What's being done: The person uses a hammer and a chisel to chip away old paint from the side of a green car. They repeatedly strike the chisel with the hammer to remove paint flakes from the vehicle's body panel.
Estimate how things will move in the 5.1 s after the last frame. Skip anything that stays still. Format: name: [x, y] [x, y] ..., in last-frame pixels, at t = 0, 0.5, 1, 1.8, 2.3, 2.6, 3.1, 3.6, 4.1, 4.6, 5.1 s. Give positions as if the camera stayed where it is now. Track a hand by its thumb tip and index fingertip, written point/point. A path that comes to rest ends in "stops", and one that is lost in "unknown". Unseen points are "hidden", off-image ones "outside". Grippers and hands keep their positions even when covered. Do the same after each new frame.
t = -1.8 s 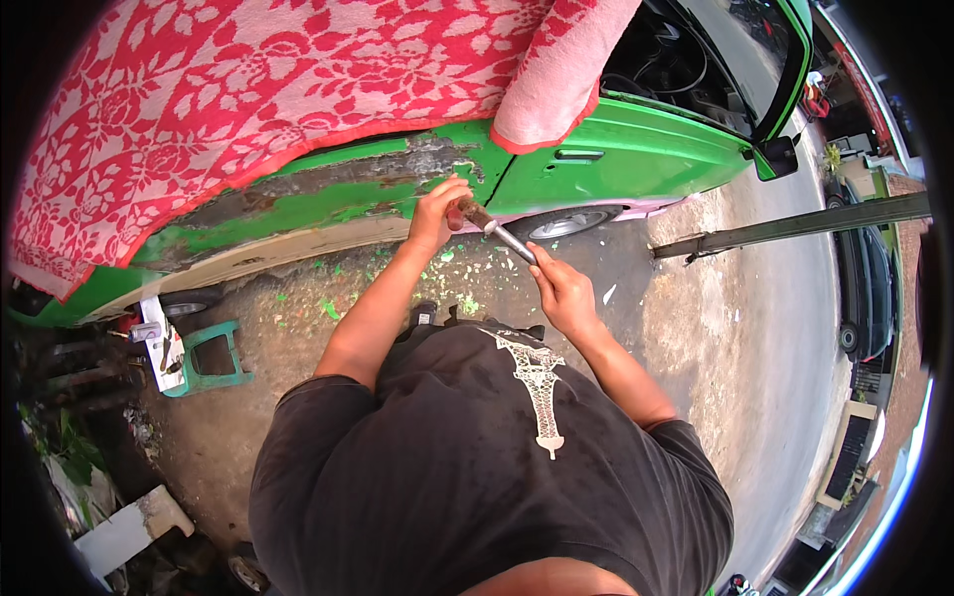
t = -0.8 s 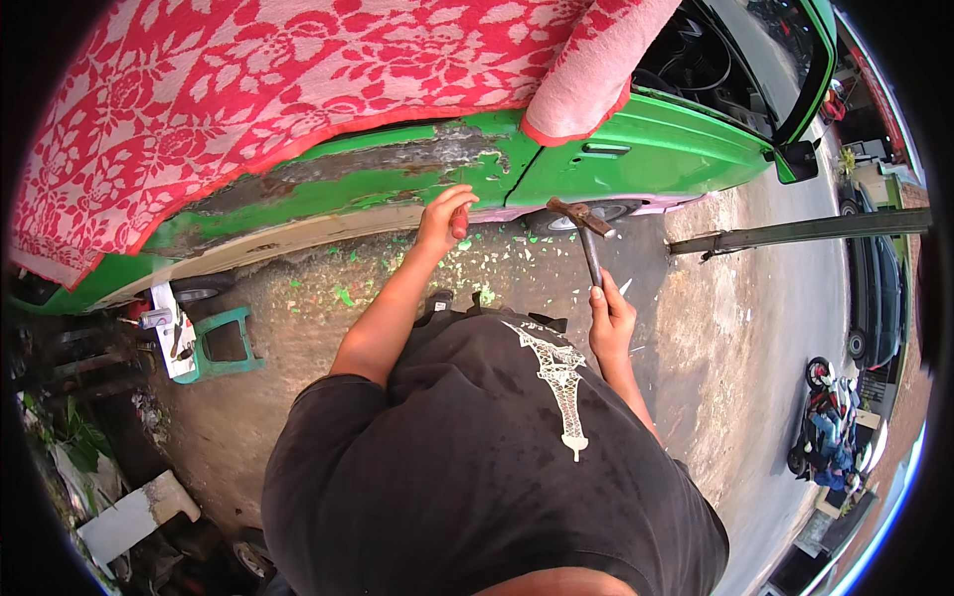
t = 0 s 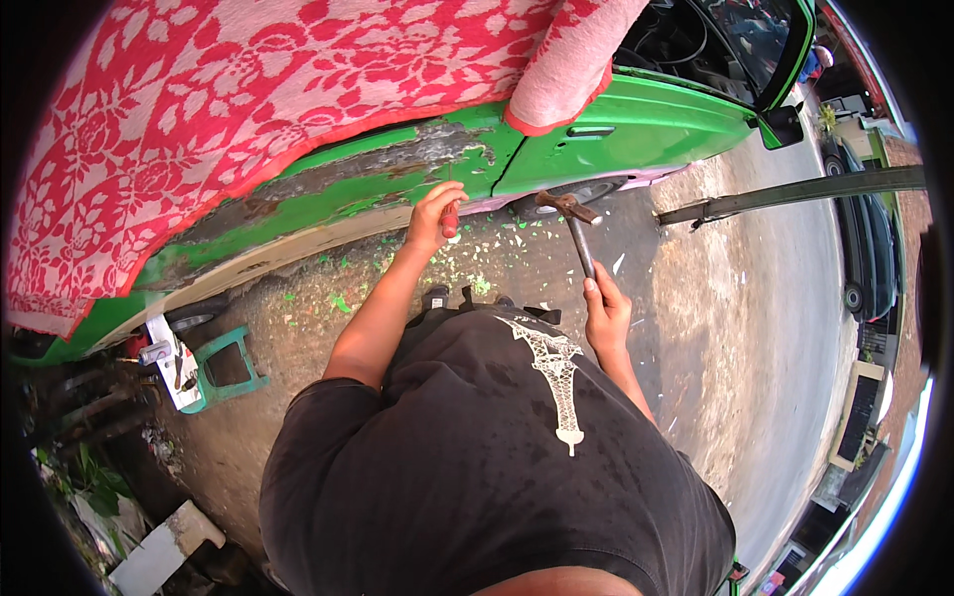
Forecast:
hammer with metal handle: [581, 243] [574, 241] [514, 228] [551, 225] [523, 233] [563, 238] [543, 239] [533, 246] [547, 258] [540, 260] [474, 242]
chisel with red handle: [450, 215] [453, 207] [460, 181] [447, 204] [441, 203] [446, 217] [451, 211] [441, 215] [442, 221] [441, 201] [439, 189]
left hand: [454, 206]/[464, 197] [454, 203]/[466, 193] [457, 187]/[468, 176] [451, 197]/[459, 190] [439, 210]/[448, 200] [445, 219]/[452, 208] [450, 216]/[456, 201] [438, 220]/[443, 209] [448, 219]/[449, 211] [454, 191]/[451, 190] [451, 189]/[451, 180]
right hand: [587, 281]/[591, 261] [580, 279]/[585, 258] [539, 257]/[537, 236] [566, 261]/[569, 236] [543, 262]/[540, 239] [573, 273]/[576, 250] [554, 272]/[559, 247] [543, 278]/[547, 259] [546, 294]/[553, 283] [539, 298]/[548, 287] [489, 281]/[493, 256]

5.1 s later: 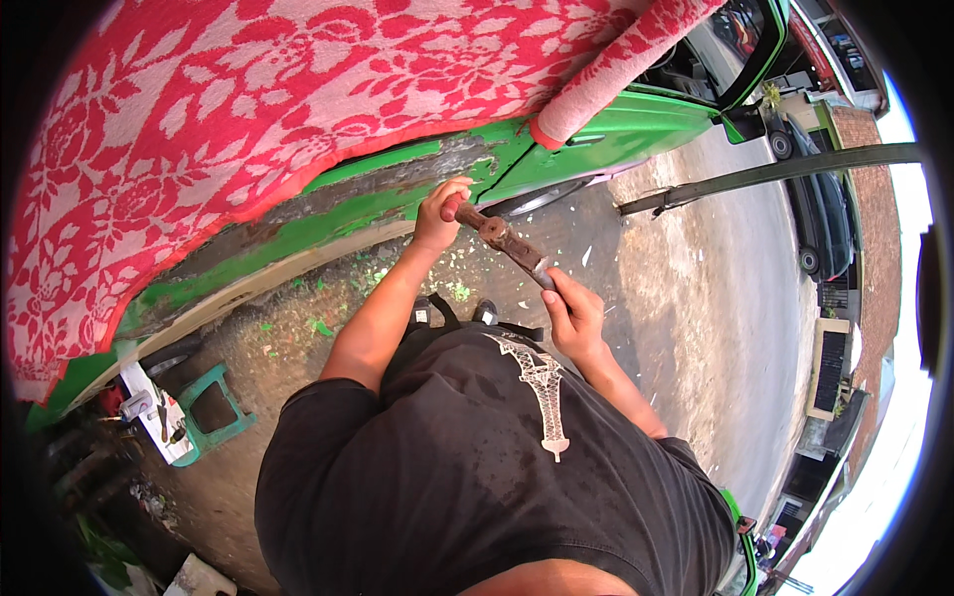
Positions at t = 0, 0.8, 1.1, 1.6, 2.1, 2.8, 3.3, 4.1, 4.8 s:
hammer with metal handle: [522, 256] [549, 269] [548, 264] [551, 253] [567, 213] [566, 222] [560, 254] [569, 272] [533, 269]
chisel with red handle: [452, 203] [461, 219] [456, 223] [445, 222] [438, 220] [456, 222] [475, 204] [463, 223] [477, 214]
right hand: [540, 292]/[542, 269] [563, 299]/[567, 283] [562, 296]/[565, 280] [567, 281]/[568, 265] [587, 237]/[585, 222] [583, 248]/[584, 234] [572, 285]/[574, 265] [576, 304]/[580, 288] [550, 291]/[552, 275]

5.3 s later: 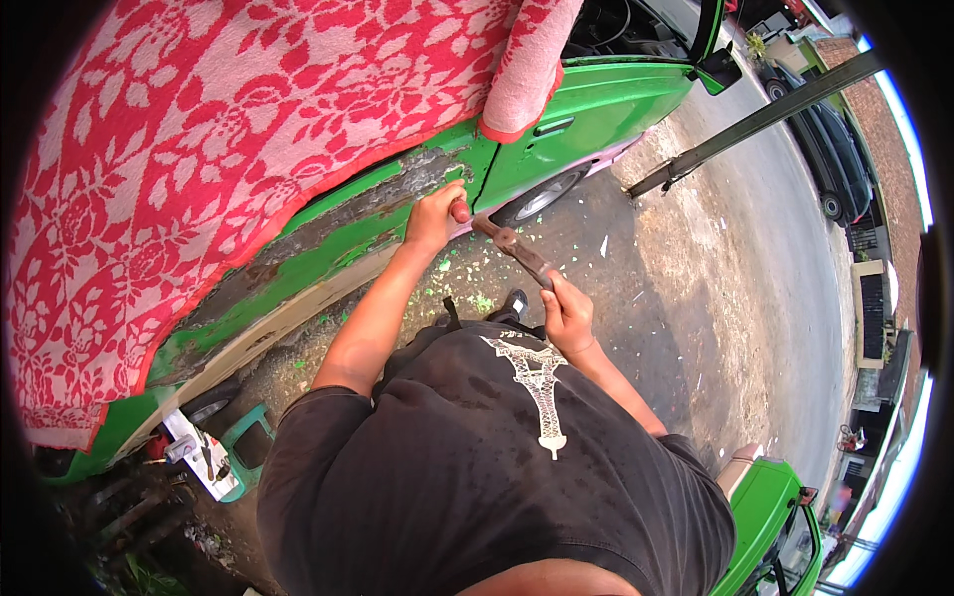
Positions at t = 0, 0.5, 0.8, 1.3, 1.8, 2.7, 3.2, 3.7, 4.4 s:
hammer with metal handle: [529, 262] [577, 250] [569, 254] [548, 272] [550, 251] [553, 253] [515, 252] [566, 251] [574, 233]
chisel with red handle: [459, 207] [453, 231] [451, 225] [447, 216] [450, 221] [452, 211] [455, 205] [452, 229] [456, 254]
left hand: [451, 205]/[456, 197] [452, 229]/[456, 219] [451, 222]/[453, 211] [450, 212]/[452, 202] [451, 221]/[456, 210] [453, 207]/[458, 199] [453, 216]/[458, 205] [453, 225]/[458, 215] [455, 248]/[460, 238]
right hand: [541, 293]/[545, 274] [575, 287]/[577, 278] [573, 289]/[576, 281] [557, 284]/[560, 270] [563, 279]/[565, 270] [564, 278]/[567, 267] [536, 275]/[539, 263] [576, 274]/[579, 265] [587, 246]/[584, 242]

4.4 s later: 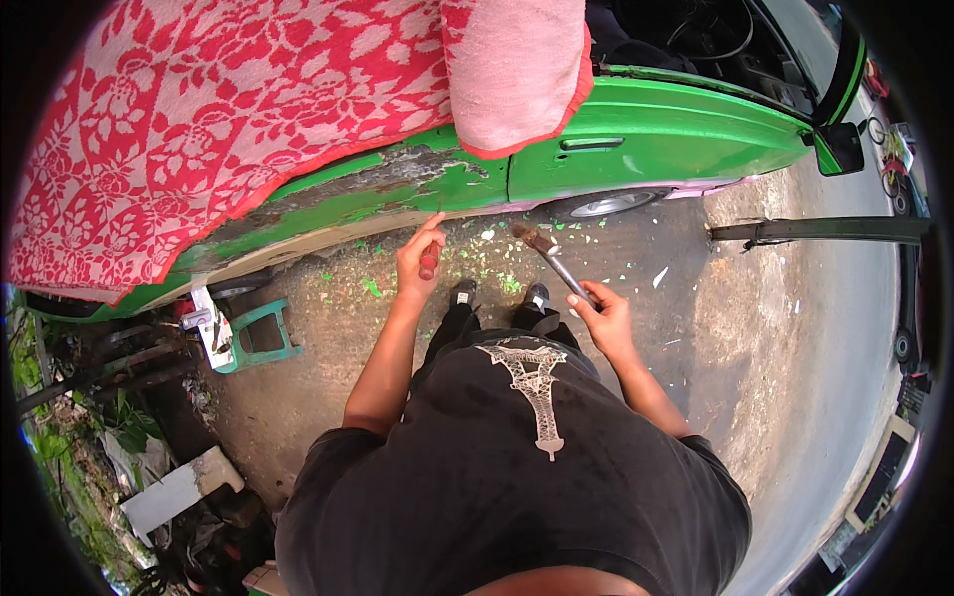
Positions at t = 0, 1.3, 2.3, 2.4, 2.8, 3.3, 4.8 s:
hammer with metal handle: [565, 276] [501, 265] [509, 274] [507, 273] [489, 278] [491, 286] [548, 255]
chisel with red handle: [431, 253] [427, 240] [418, 235] [420, 232] [434, 227] [422, 231] [424, 234]
left hand: [435, 246]/[439, 240] [427, 238]/[429, 229] [422, 238]/[421, 229] [424, 238]/[422, 227] [434, 231]/[433, 220] [423, 232]/[423, 226] [425, 234]/[426, 228]
right hand: [570, 297]/[575, 289] [510, 296]/[518, 292] [508, 311]/[512, 305] [507, 309]/[512, 303] [494, 311]/[501, 305] [495, 315]/[502, 310] [541, 300]/[538, 280]

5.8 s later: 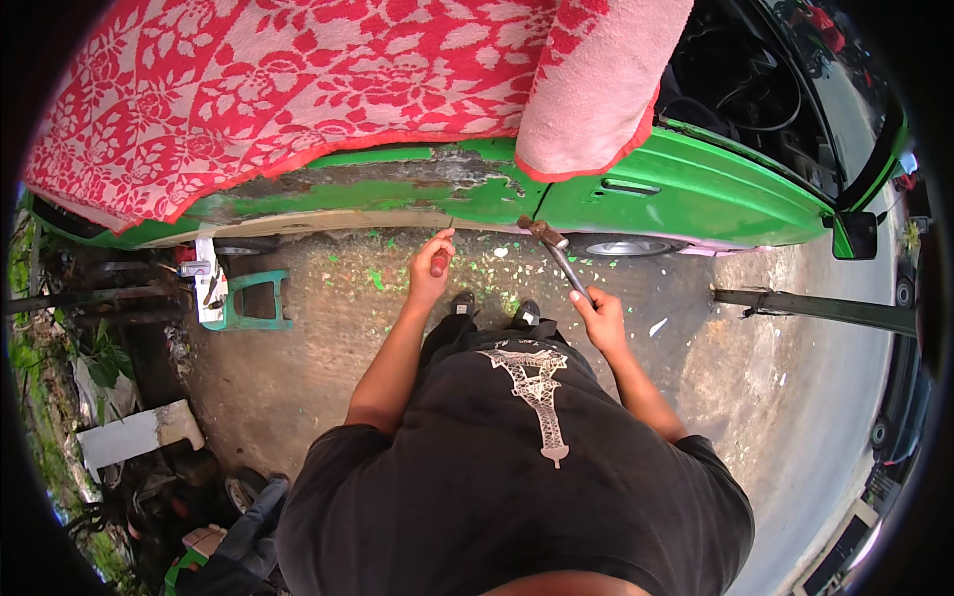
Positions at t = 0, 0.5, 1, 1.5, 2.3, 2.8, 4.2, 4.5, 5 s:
hammer with metal handle: [565, 267] [563, 284] [531, 301] [521, 309] [510, 306] [517, 309] [510, 311] [511, 311] [525, 320]
chisel with red handle: [441, 256] [454, 244] [445, 247] [456, 248] [445, 247] [447, 245] [429, 242] [440, 241] [467, 248]
left hand: [450, 252]/[452, 248] [454, 248]/[458, 240] [446, 250]/[449, 241] [456, 246]/[457, 237] [445, 248]/[449, 240] [448, 248]/[451, 237] [432, 241]/[433, 235] [444, 241]/[444, 235] [467, 247]/[468, 239]
right hand: [570, 294]/[586, 313] [560, 316]/[578, 342] [524, 334]/[541, 364] [513, 339]/[525, 365] [502, 330]/[506, 343] [511, 336]/[513, 350] [507, 338]/[512, 351] [507, 339]/[513, 352] [518, 348]/[521, 359]

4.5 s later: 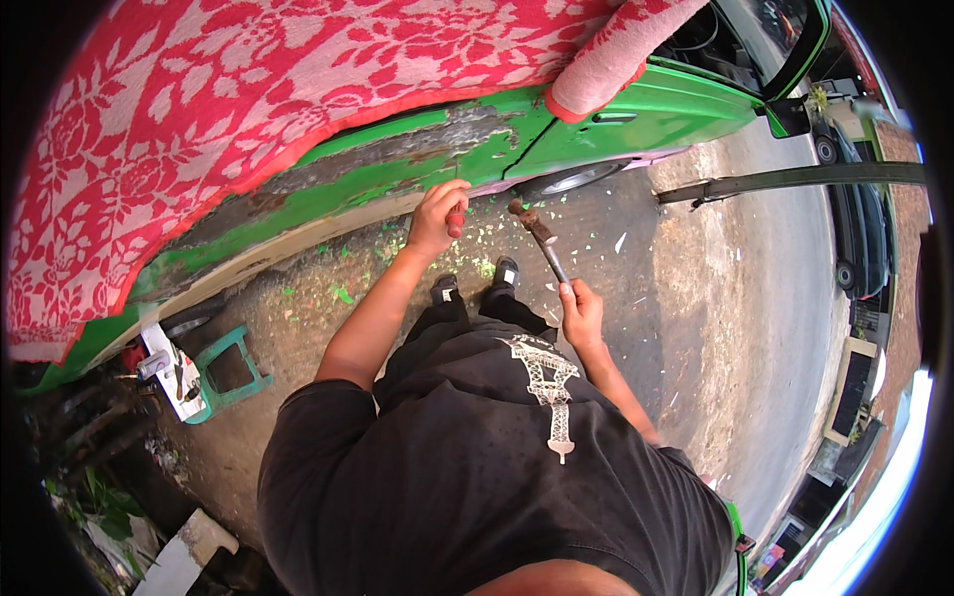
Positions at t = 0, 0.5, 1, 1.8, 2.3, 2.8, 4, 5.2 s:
hammer with metal handle: [552, 258] [567, 262] [577, 283] [596, 313] [563, 321] [537, 320] [517, 292] [508, 278]
chisel with red handle: [455, 213] [489, 211] [497, 226] [504, 226] [504, 235] [490, 236] [510, 214] [518, 197]
left hand: [456, 213]/[461, 205] [486, 211]/[490, 201] [491, 218]/[496, 218] [498, 228]/[497, 219] [495, 236]/[494, 227] [485, 240]/[483, 230] [505, 220]/[498, 213] [510, 209]/[510, 202]
right hand: [562, 284]/[566, 296] [573, 290]/[573, 300] [581, 310]/[579, 321] [594, 343]/[587, 358] [542, 345]/[522, 358] [515, 346]/[497, 352] [495, 317]/[474, 326] [492, 306]/[472, 318]

